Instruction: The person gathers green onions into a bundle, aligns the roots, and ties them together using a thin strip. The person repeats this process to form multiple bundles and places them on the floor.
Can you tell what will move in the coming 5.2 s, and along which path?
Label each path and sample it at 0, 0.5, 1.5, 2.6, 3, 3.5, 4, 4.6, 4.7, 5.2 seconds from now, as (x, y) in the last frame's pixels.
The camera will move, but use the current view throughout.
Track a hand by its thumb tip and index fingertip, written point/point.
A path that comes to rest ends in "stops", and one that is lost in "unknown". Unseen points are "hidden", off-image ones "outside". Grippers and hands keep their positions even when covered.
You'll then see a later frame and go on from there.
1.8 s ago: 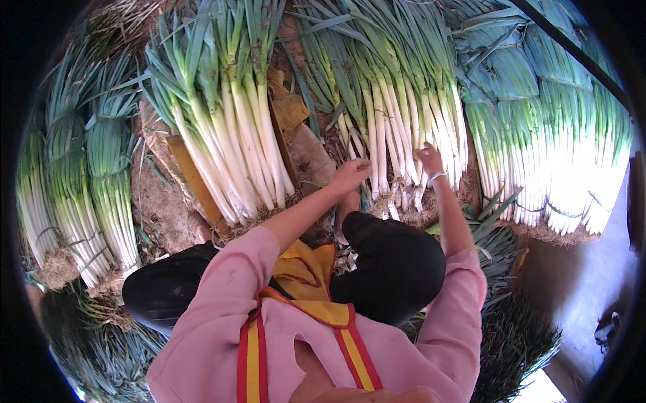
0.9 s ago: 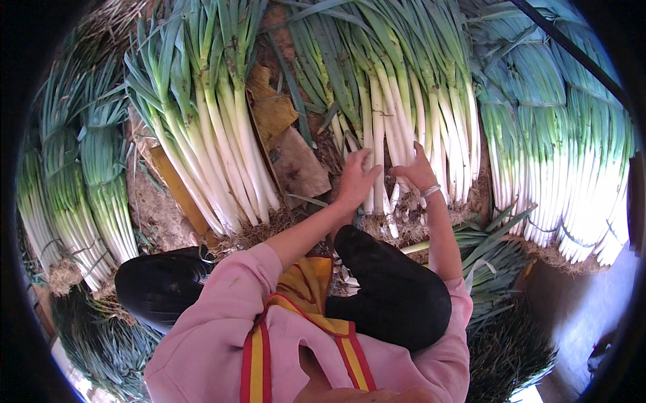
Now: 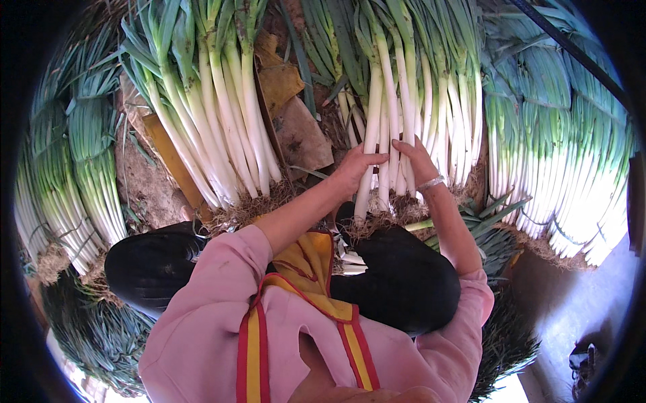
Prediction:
first bunch of green onions: (390, 106) (386, 90) (382, 198) (425, 335) hidden hidden (177, 107) stops
left hand: (386, 156)/(385, 147) (384, 139)/(381, 130) (393, 186)/(399, 179) (475, 234)/(478, 225) unknown
right hand: (393, 143)/(394, 135) (385, 168)/(384, 149) (379, 264)/(370, 258) outside/(420, 396) outside (171, 308)/(142, 221) (226, 179)/(232, 150) (249, 227)/(255, 219) (253, 237)/(258, 231) (230, 215)/(234, 214)

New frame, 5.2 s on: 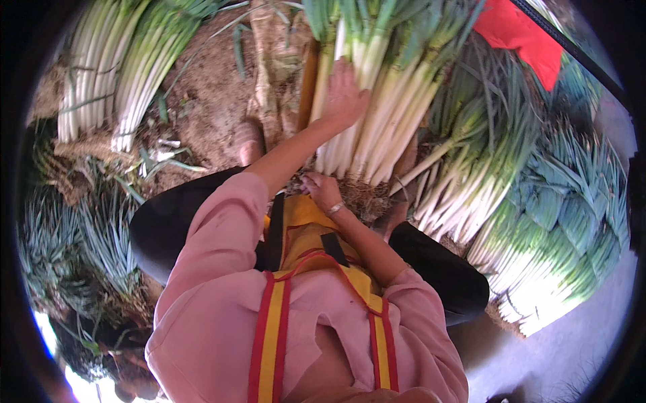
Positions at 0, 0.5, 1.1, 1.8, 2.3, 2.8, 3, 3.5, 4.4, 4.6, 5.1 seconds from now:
single green onion: (440, 152) (448, 145) (499, 150) hidden (336, 22) (330, 44) (332, 47) (333, 65) hidden hidden hidden
single green onion: hidden hidden hidden hidden hidden hidden hidden hidden (449, 160) (456, 169) (593, 226)
left hand: (367, 90)/(348, 62) (375, 66)/(347, 37) (395, 28)/outside outside outside (343, 2)/(320, 6) (352, 9)/(325, 4) (352, 36)/(337, 22) (319, 73)/(302, 56) (319, 70)/(301, 56) (349, 66)/(320, 57)
right hand: (303, 179)/(303, 179) (426, 160)/(433, 155) (499, 168)/(490, 162) unknown

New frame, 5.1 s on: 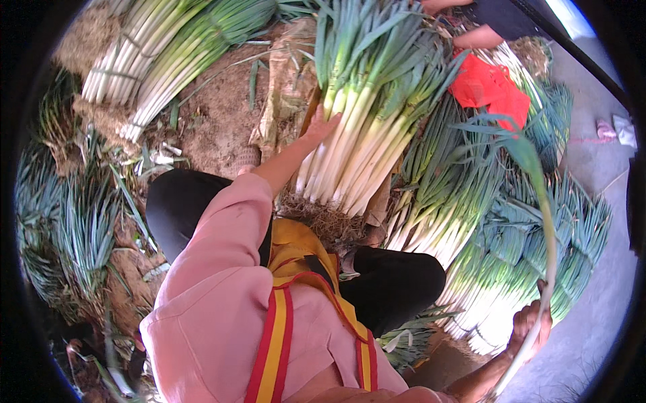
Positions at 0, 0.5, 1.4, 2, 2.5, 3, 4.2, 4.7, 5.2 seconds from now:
single green onion: (549, 232) (385, 80) (353, 114) hidden hidden hidden hidden hidden hidden
second bunch of green onions: hidden hidden hidden (406, 201) (406, 201) (397, 205) (427, 210) (422, 207) (411, 215)
left hand: (342, 115)/(319, 104) (329, 102)/(340, 109) (343, 119)/(324, 105) (299, 119)/(301, 99) (402, 229)/(401, 224) (380, 233)/(376, 226) (437, 233)/(432, 233) (418, 231)/(417, 231) (397, 243)/(398, 251)
right hand: (541, 308)/(539, 279) (353, 131)/(358, 132) (418, 172)/(417, 175) (392, 244)/(397, 241) (377, 237)/(384, 237) (389, 244)/(384, 242) (431, 265)/(424, 258) (422, 260)/(415, 255) (407, 257)/(407, 250)

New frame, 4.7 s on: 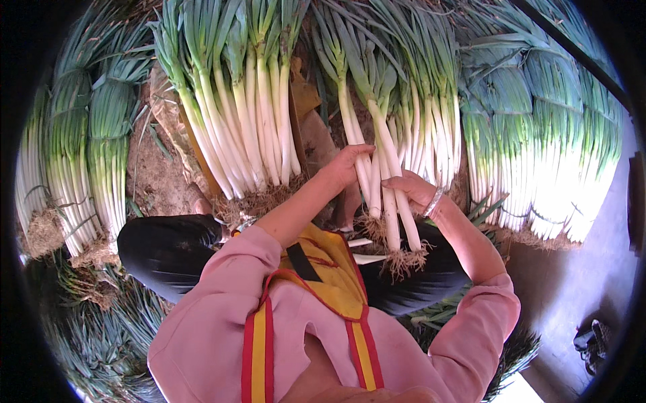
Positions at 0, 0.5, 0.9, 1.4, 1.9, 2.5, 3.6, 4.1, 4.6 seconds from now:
second bunch of green onions: (370, 116) (365, 132) (366, 136) (355, 135) (348, 130) (344, 139) (519, 207) (440, 8) (252, 85)
left hand: (372, 147)/(376, 147) (356, 176)/(366, 181) (360, 181)/(362, 190) (360, 174)/(358, 177) (351, 174)/(354, 174) (343, 190)/(348, 195) (545, 192)/(554, 222) unknown
right hand: (386, 180)/(380, 176) (370, 185)/(370, 176) (369, 205)/(371, 181) (359, 188)/(357, 182) (354, 199)/(359, 187) (340, 226)/(338, 211) outside/(482, 388) outside/(389, 355) (263, 162)/(266, 150)

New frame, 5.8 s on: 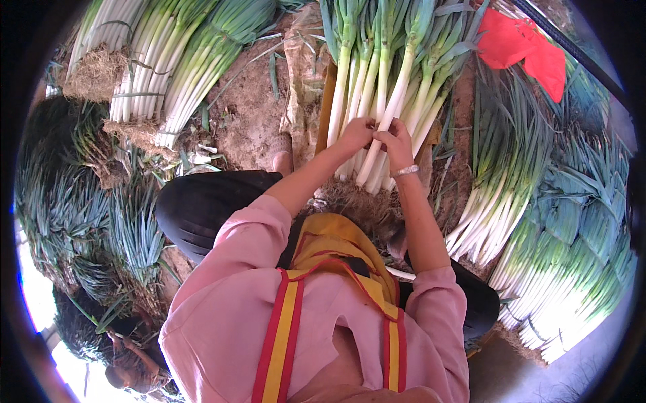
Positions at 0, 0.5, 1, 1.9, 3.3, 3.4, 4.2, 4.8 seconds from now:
left hand: (377, 130)/(373, 124) (365, 136)/(355, 124) (359, 118)/(327, 99) (371, 143)/(336, 108) (396, 167)/(407, 156) (397, 166)/(409, 156) (405, 164)/(401, 158) (399, 160)/(404, 154)
right hand: (377, 133)/(383, 120) (365, 145)/(381, 142) (425, 116)/(437, 111) (429, 102)/(440, 98) (399, 67)/(430, 58) (401, 68)/(430, 59) (408, 183)/(399, 196) (412, 147)/(407, 158)

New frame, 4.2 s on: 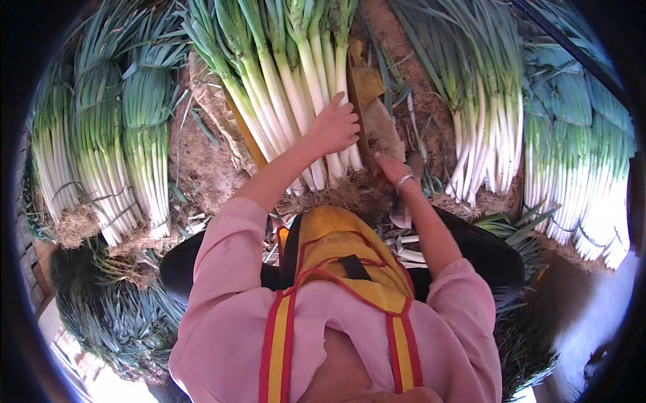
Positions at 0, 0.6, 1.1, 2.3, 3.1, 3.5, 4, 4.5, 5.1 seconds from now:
thin green tying strip: hidden hidden hidden (387, 84) (401, 74) (302, 99) (295, 141) (307, 169) (290, 153)
left hand: (355, 138)/(348, 133) (349, 137)/(350, 127) (317, 162)/(300, 144) (289, 139)/(290, 146) (269, 138)/(273, 141) (308, 144)/(309, 148) (310, 163)/(308, 164) (291, 165)/(295, 162) (284, 150)/(290, 160)
right hand: (376, 150)/(376, 166) (354, 115)/(359, 126) (361, 96)/(354, 110) (391, 79)/(375, 87) (406, 80)/(389, 91) (302, 125)/(304, 138) (299, 148)/(296, 138) (300, 157)/(302, 158) (294, 160)/(312, 170)

